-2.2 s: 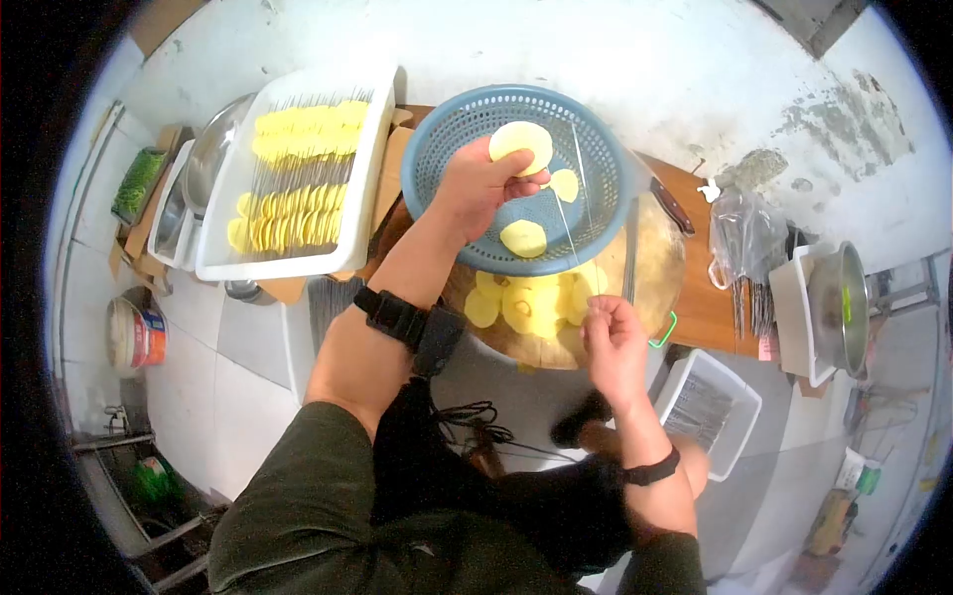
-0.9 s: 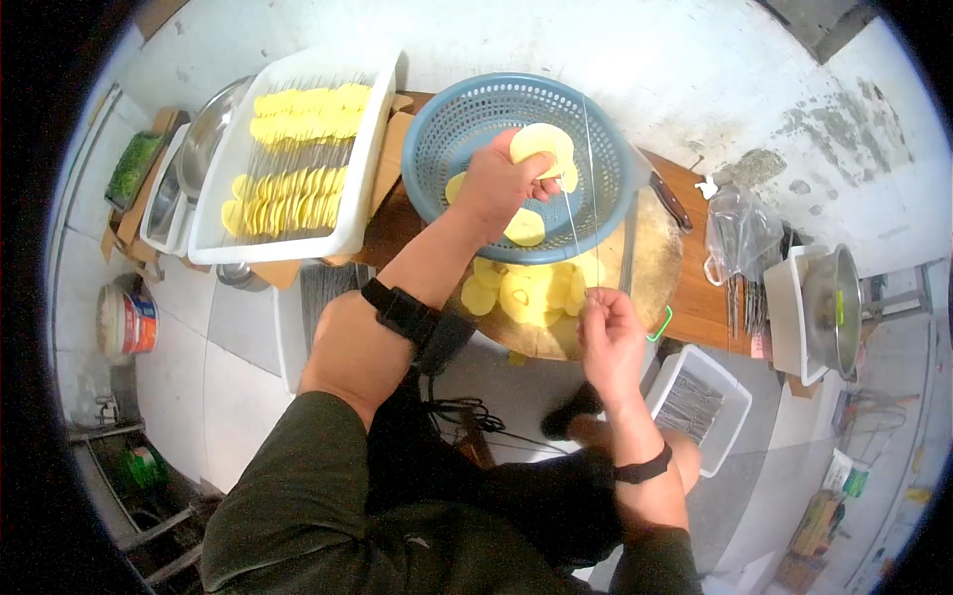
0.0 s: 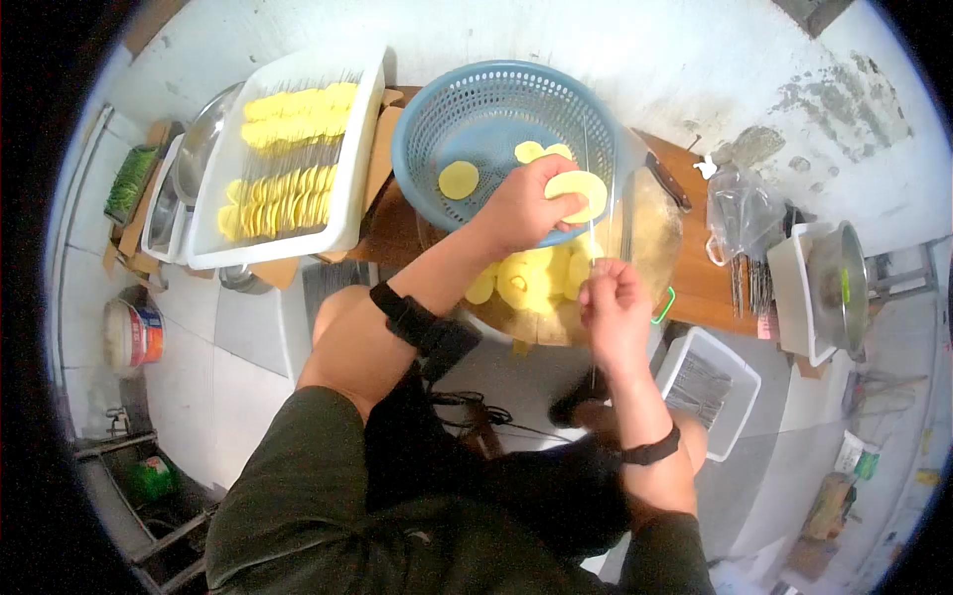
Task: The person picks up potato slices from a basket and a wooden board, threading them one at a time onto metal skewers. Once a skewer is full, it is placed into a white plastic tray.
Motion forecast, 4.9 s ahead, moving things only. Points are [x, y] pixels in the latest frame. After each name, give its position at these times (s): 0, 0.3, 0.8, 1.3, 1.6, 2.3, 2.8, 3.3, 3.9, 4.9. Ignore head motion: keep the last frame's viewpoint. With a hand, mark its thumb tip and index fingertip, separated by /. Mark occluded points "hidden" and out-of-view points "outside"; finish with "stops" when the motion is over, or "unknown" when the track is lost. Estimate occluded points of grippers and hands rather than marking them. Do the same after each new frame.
pair of metal skewers: [602, 245] [647, 223] [660, 223] [595, 240] [581, 230] [577, 232] [575, 233] [578, 232] [581, 246] [578, 236]
round potato slice: [575, 196] [628, 184] [648, 185] [568, 222] [561, 222] [558, 225] [558, 226] [557, 221] [557, 219] [558, 201]
large potato slice: [518, 213] [518, 213] [529, 208] [525, 145] [526, 132] [509, 122] [511, 124] [526, 141] [543, 155] [546, 144]
left hand: [579, 192]/[580, 176] [524, 138]/[519, 131] [515, 211]/[523, 193] [522, 147]/[528, 140] [529, 125]/[537, 122] [520, 122]/[523, 117] [521, 127]/[526, 120] [538, 142]/[542, 133] [548, 151]/[547, 138] [553, 154]/[569, 146]
right hand: [597, 265]/[589, 268] [635, 255]/[631, 253] [656, 258]/[649, 255] [602, 285]/[595, 287] [591, 283]/[587, 285] [589, 288]/[584, 287] [587, 291]/[582, 289] [584, 284]/[577, 282] [583, 285]/[577, 285] [577, 266]/[571, 264]

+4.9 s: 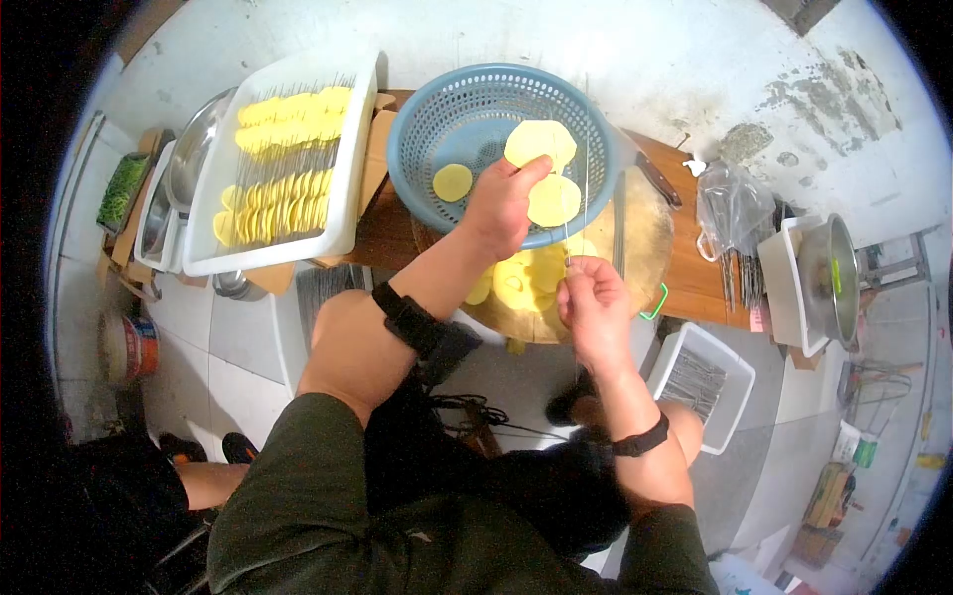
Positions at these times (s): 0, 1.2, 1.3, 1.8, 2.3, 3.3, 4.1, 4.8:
pair of metal skewers: [573, 235] [537, 202] [531, 195] [513, 186] [509, 185] [516, 196] [522, 196] [524, 191]
round potato slice: [552, 201] [530, 155] [522, 147] [498, 128] [491, 121] [503, 123] [513, 133] [521, 145]
large potato slice: [541, 146] [507, 109] [498, 102] [471, 83] [462, 79] [476, 76] [487, 85] [497, 98]
left hand: [548, 155]/[563, 147] [516, 131]/[526, 123] [509, 123]/[519, 114] [482, 103]/[494, 93] [475, 97]/[484, 83] [486, 98]/[492, 85] [499, 109]/[502, 96] [512, 121]/[519, 103]
right hand: [573, 264]/[567, 263] [575, 269]/[575, 262] [565, 283]/[565, 267] [566, 300]/[565, 277] [567, 307]/[565, 287] [567, 312]/[562, 295] [564, 306]/[561, 290] [560, 294]/[558, 273]

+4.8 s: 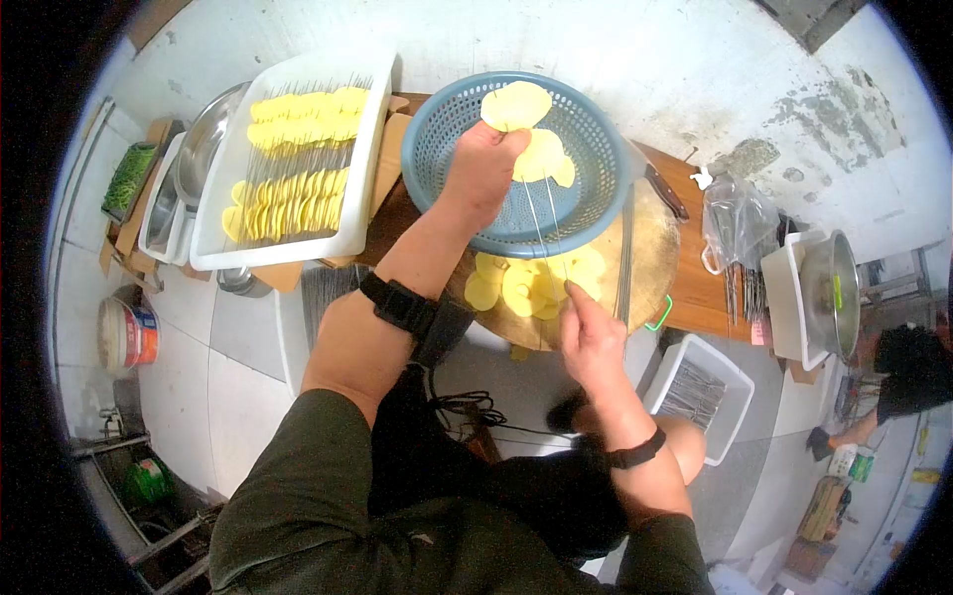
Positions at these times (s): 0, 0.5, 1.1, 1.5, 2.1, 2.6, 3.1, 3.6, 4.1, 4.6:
round potato slice: [538, 155] [536, 157] [536, 158] [546, 167] [549, 170] [549, 172] [547, 201] [537, 199] [537, 201] [545, 211]
large potato slice: [515, 107] [516, 109] [516, 110] [528, 118] [530, 120] [534, 121] [540, 148] [527, 147] [530, 149] [540, 163]
left hand: [530, 130]/[537, 113] [527, 130]/[536, 113] [527, 132]/[537, 115] [539, 143]/[546, 126] [542, 142]/[548, 119] [543, 145]/[551, 124] [528, 127]/[551, 133] [519, 121]/[528, 130] [522, 124]/[530, 131] [532, 136]/[541, 144]
right hand: [570, 303]/[569, 282] [570, 301]/[569, 282] [572, 296]/[569, 282] [572, 288]/[569, 275] [576, 289]/[571, 278] [573, 288]/[570, 275] [575, 288]/[573, 271] [564, 287]/[563, 272] [564, 289]/[563, 271] [565, 274]/[563, 262]

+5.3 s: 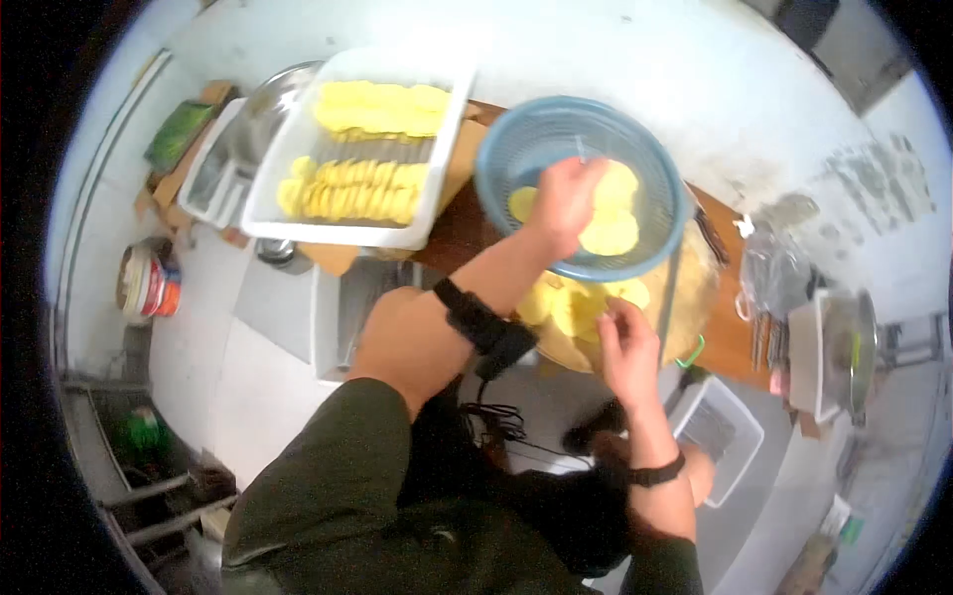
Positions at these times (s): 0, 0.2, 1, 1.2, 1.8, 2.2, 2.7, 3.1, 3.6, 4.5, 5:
pair of metal skewers: [605, 238] [606, 233] [403, 113] [409, 135] hidden hidden hidden hidden hidden hidden hidden
round potato slice: [609, 232] [606, 219] [405, 109] [417, 121] hidden hidden hidden hidden hidden hidden hidden
large potato slice: [610, 184] [600, 171] [403, 61] [416, 100] [430, 101] hidden hidden hidden hidden hidden hidden
round potato slice: [523, 204] [523, 204] [523, 204] [523, 204] [523, 204] [523, 204] [523, 204] [552, 201] [591, 191] [575, 177] [587, 184]
left hand: [600, 158]/[607, 170] [597, 166]/[606, 167] [407, 71]/[397, 82] [401, 108]/[391, 106] [421, 113]/[420, 96] [576, 153]/[566, 141] [529, 220]/[524, 195] [554, 206]/[549, 189] [599, 183]/[596, 183] [585, 172]/[585, 174] [597, 181]/[594, 179]
right hand: [604, 314]/[609, 302] [603, 317]/[598, 313] [639, 291]/[633, 288] [628, 290]/[623, 287] [655, 293]/[661, 289] [669, 309]/[678, 314] [683, 312]/[683, 316] [686, 309]/[687, 313] [639, 317]/[651, 318] [672, 312]/[669, 312] [644, 318]/[663, 314]

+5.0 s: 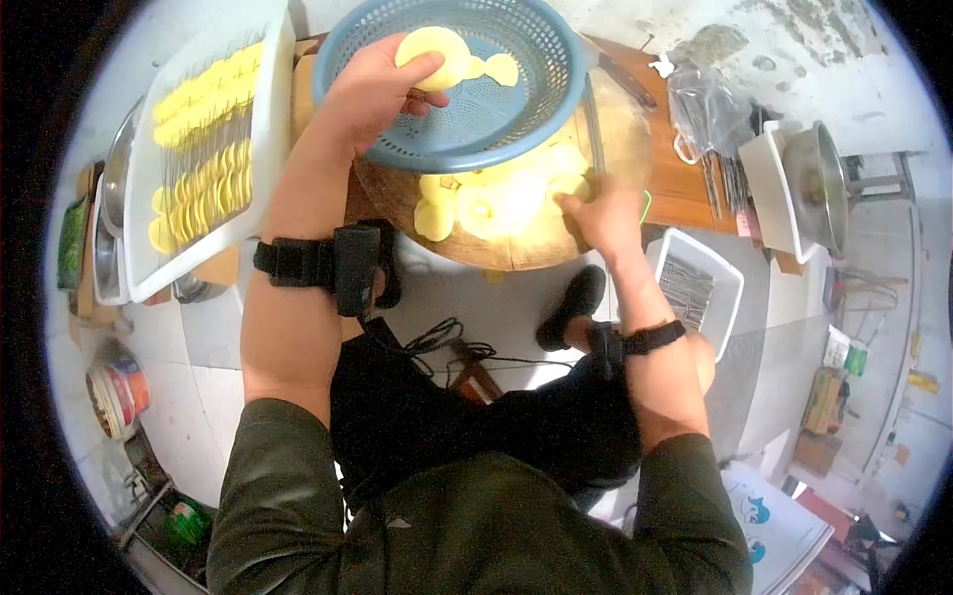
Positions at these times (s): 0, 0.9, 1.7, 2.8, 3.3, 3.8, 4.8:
round potato slice: [432, 58] [433, 52] [347, 22] [403, 37] [418, 29] [402, 27] [424, 32]
small oval potato slice: [502, 68] [502, 68] [500, 66] [485, 33] [499, 45] [497, 43] [470, 104]
pair of metal skewers: hidden [626, 125] hidden outside [515, 2] [549, 27] [522, 108]
left hand: [445, 51]/[447, 51] [437, 44]/[441, 39] [340, 12]/[354, 6] [395, 23]/[416, 15] [410, 14]/[439, 9] [397, 18]/[422, 16] [412, 14]/[430, 9]
right hand: [571, 190]/[592, 179] [604, 159]/[604, 156] [489, 62]/[498, 46] [474, 19]/[477, 33] [487, 25]/[483, 37] [522, 25]/[517, 47] [597, 154]/[593, 151]

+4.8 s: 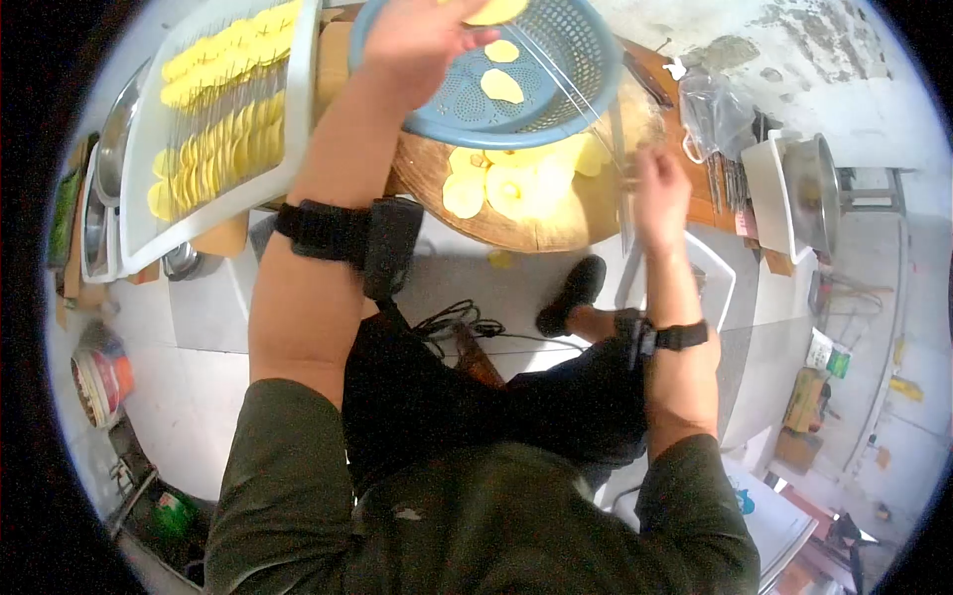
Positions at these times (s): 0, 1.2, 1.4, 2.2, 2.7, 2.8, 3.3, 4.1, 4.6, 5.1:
round potato slice: [494, 7] outside outside outside outside stops
thin potato slice: [591, 155] [590, 158] [598, 162] [605, 183] hidden hidden hidden hidden hidden hidden
thin potato slice: hidden hidden hidden hidden [560, 189] [564, 190] [597, 183] [606, 183] hidden hidden
right hand: [633, 146]/[626, 143] [617, 155]/[610, 151] [617, 158]/[612, 154] [611, 173]/[612, 162] [552, 192]/[571, 174] [564, 186]/[578, 180] [606, 160]/[602, 164] [558, 210]/[564, 183] [544, 178]/[570, 170] [558, 174]/[564, 178]

